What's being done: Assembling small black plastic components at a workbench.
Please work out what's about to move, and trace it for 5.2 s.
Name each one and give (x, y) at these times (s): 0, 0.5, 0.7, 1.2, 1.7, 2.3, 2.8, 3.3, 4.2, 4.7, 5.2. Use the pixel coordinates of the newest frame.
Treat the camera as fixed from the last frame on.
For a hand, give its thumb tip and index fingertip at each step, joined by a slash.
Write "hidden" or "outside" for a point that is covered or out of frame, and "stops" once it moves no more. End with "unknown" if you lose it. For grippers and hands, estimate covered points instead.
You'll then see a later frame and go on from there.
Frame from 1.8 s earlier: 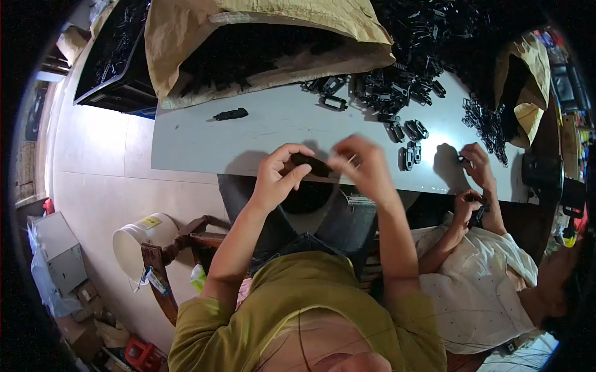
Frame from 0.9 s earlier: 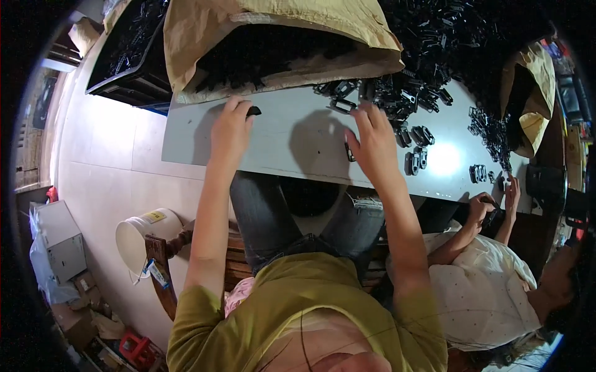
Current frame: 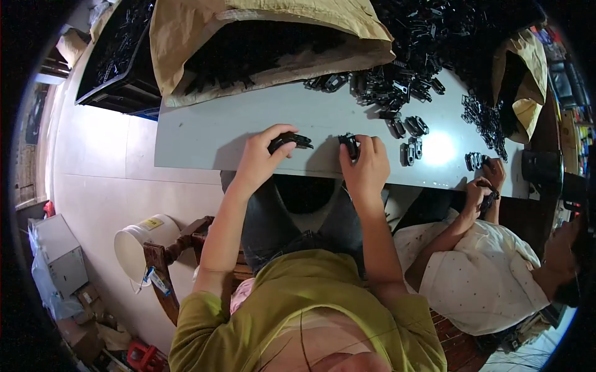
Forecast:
long black plastic lever: (290, 140) (296, 147) (299, 147) (299, 154) (305, 166) hidden hidden hidden hidden hidden hidden
black plastic buckle frame: (350, 145) (341, 142) (343, 142) (318, 151) (328, 172) hidden hidden hidden hidden hidden hidden
black plastic buckle frame: hidden hidden hidden hidden hidden hidden (335, 131) (323, 138) stops
black plastic buckle frame: hidden hidden hidden hidden hidden (341, 118) (351, 134) (358, 143) (358, 143) (354, 143) (337, 153)
long black plastic lever: hidden hidden hidden hidden hidden hidden hidden hidden (297, 110) (311, 149) (297, 161)
left hand: (293, 145)/(295, 132) (298, 151)/(302, 137) (301, 152)/(305, 138) (305, 158)/(312, 138) (308, 172)/(314, 152) (273, 120)/(277, 111) (331, 148)/(343, 134) (301, 114)/(306, 94) (289, 119)/(290, 106) (302, 155)/(302, 143) (291, 169)/(291, 156)
right hand: (346, 146)/(358, 138) (339, 146)/(350, 138) (343, 146)/(350, 137) (323, 161)/(317, 141) (314, 181)/(327, 178) (353, 120)/(346, 110) (359, 152)/(355, 141) (391, 116)/(387, 105) (393, 150)/(385, 126) (359, 151)/(359, 137) (366, 153)/(362, 145)

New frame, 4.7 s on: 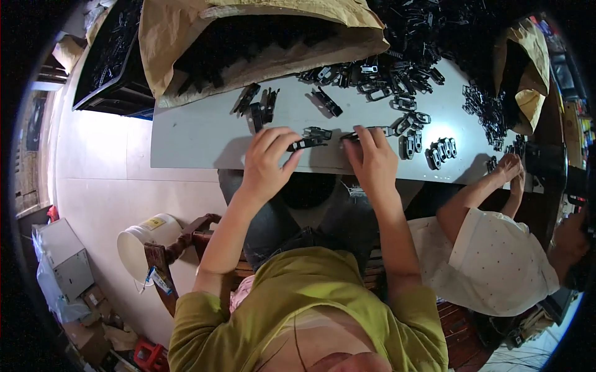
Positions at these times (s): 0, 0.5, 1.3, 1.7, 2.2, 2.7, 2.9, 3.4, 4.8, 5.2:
black plastic buckle frame: (318, 134) (318, 134) (318, 134) (318, 134) (318, 134) (318, 134) (318, 134) (318, 134) (311, 157) hidden
black plastic buckle frame: (351, 137) (333, 147) (337, 147) (332, 147) (314, 162) hidden hidden hidden hidden hidden
long black plastic lever: (305, 144) (292, 157) (300, 166) (298, 165) (298, 165) (306, 154) hidden hidden hidden hidden
long black plastic lever: (326, 101) (326, 101) (326, 101) (326, 101) (326, 101) (326, 101) (331, 108) (276, 147) (292, 155) (301, 181)
left hand: (297, 151)/(296, 139) (286, 165)/(286, 152) (295, 174)/(293, 160) (294, 173)/(294, 159) (305, 171)/(303, 151) (308, 128)/(313, 131) (318, 103)/(325, 102) (281, 151)/(276, 136) (300, 161)/(293, 139) (292, 177)/(296, 155)
right hand: (356, 145)/(355, 131) (363, 147)/(359, 138) (341, 153)/(345, 137) (335, 155)/(335, 141) (316, 175)/(310, 157) (375, 136)/(384, 139) (388, 120)/(399, 120) (375, 124)/(385, 121) (306, 164)/(313, 146) (351, 183)/(358, 170)

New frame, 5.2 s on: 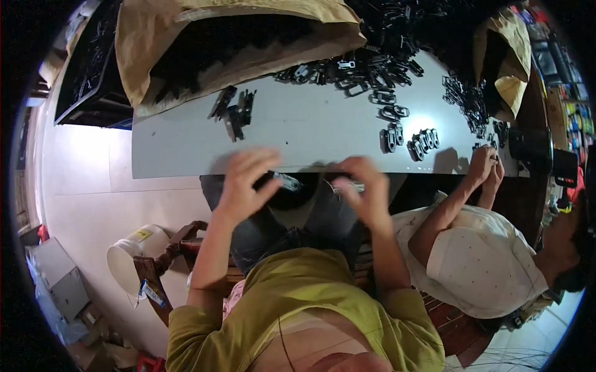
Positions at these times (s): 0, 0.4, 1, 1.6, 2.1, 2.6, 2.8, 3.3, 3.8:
long black plastic lever: (235, 123) hidden hidden hidden (296, 150) (305, 162) (306, 169) (301, 197) (294, 201)
long black plastic lever: (247, 107) hidden hidden (272, 128) (248, 127) stops
long black plastic lever: (223, 101) (262, 101) (285, 110) (280, 111) stops
black plastic buckle frame: hidden hidden (352, 127) (346, 134) (312, 160) (318, 160) (323, 164) (315, 195) (313, 203)
left hand: (277, 178)/(279, 156) (269, 120)/(275, 104) (281, 131)/(286, 118) (267, 139)/(266, 123) (283, 143)/(288, 140) (298, 168)/(305, 145) (300, 174)/(309, 146) (299, 205)/(308, 177) (287, 202)/(292, 178)
right hand: (336, 181)/(342, 168) (382, 133)/(409, 113) (397, 111)/(400, 102) (350, 142)/(354, 130) (316, 168)/(315, 147) (324, 171)/(316, 150) (320, 176)/(311, 157) (306, 207)/(312, 200) (304, 215)/(308, 211)

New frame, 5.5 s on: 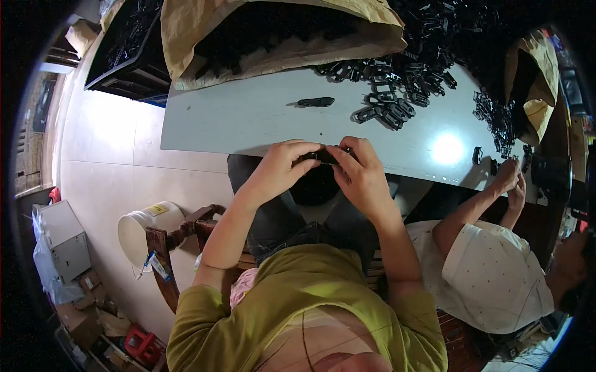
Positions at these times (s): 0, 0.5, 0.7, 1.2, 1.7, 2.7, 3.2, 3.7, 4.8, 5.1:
long black plastic lever: (312, 155) (325, 167) (317, 176) hidden hidden hidden hidden hidden hidden hidden
long black plastic lever: (315, 102) (315, 102) (315, 102) (309, 106) (311, 124) (319, 160) hidden hidden hidden hidden
black plastic buckle frame: (332, 155) (344, 172) (339, 179) hidden hidden hidden hidden hidden hidden hidden
black plastic buckle frame: (363, 114) (363, 114) (363, 114) (364, 114) (333, 132) (336, 169) hidden hidden hidden hidden
left hand: (315, 163)/(317, 149) (325, 177)/(335, 142) (322, 185)/(334, 154) (314, 112)/(319, 91) (310, 125)/(310, 115) (317, 168)/(314, 151) (289, 43)/(271, 15) (281, 49)/(261, 28) (291, 115)/(288, 97) (291, 174)/(293, 171)
right hand: (339, 166)/(330, 145) (335, 177)/(343, 169) (333, 181)/(338, 175) (359, 128)/(360, 117) (339, 142)/(340, 124) (327, 183)/(334, 175) (382, 130)/(392, 109) (383, 130)/(386, 111) (382, 137)/(383, 120) (415, 139)/(416, 125)

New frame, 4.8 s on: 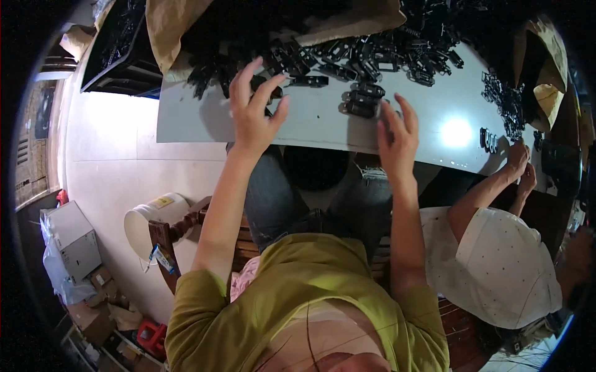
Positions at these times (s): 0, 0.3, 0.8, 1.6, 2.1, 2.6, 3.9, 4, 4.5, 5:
black plastic buckle frame: (358, 109) (358, 109) (358, 109) (358, 109) (358, 109) (358, 109) (362, 116) (369, 121) (422, 115) (420, 114)
left hand: (285, 99)/(280, 81) (290, 160)/(292, 157) (316, 161)/(318, 157) (219, 136)/(225, 133) (331, 108)/(338, 104) (329, 198)/(326, 192) (274, 166)/(279, 165) (284, 166)/(289, 165) (341, 154)/(339, 146) (352, 162)/(351, 156)
right hand: (384, 119)/(385, 100) (419, 121)/(420, 106) (418, 129)/(417, 110) (419, 136)/(418, 115) (416, 132)/(414, 109) (375, 164)/(371, 153) (366, 126)/(369, 120) (373, 130)/(377, 117) (425, 125)/(432, 110) (423, 129)/(431, 112)

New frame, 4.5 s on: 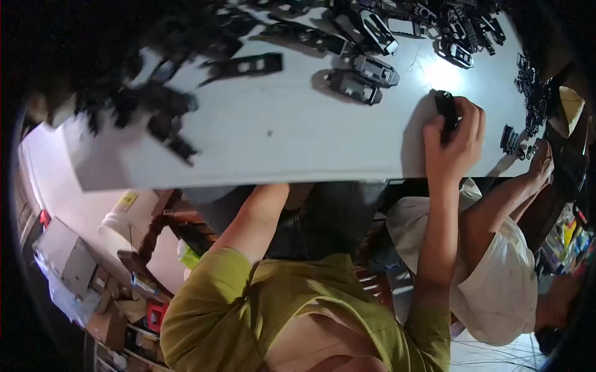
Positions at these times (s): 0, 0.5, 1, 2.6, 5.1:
black plastic buckle frame: (446, 109) (446, 112) (445, 105) (444, 110) (440, 130)
left hand: (317, 125)/(313, 113) (330, 128)/(328, 119) (312, 134)/(311, 122) (318, 152)/(316, 140) (301, 167)/(301, 150)

